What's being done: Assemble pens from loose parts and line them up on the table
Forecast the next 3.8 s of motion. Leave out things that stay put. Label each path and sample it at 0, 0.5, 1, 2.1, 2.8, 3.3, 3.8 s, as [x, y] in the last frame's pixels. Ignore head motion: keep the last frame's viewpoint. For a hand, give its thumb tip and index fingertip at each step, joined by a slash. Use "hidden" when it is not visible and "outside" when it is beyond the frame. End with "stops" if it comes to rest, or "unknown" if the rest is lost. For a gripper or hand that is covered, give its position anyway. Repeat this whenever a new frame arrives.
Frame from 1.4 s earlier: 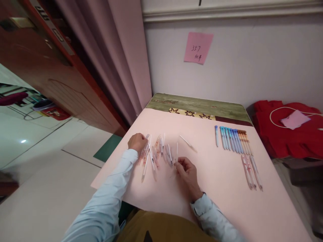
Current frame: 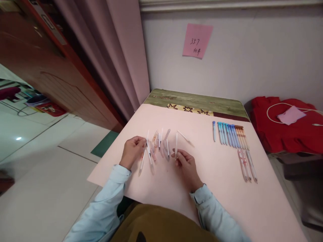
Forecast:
thin white pen refill: [177, 145] [168, 151] [173, 149] [174, 149] stops
left hand: [147, 140]/[147, 143] [169, 148]/[167, 151] [160, 145]/[160, 145] [138, 149]/[138, 149] [138, 149]/[137, 151] [144, 155]/[143, 156] [136, 158]/[135, 160]
right hand: [178, 153]/[173, 151] [171, 160]/[168, 159] [174, 158]/[173, 158] [174, 157]/[173, 157] stops

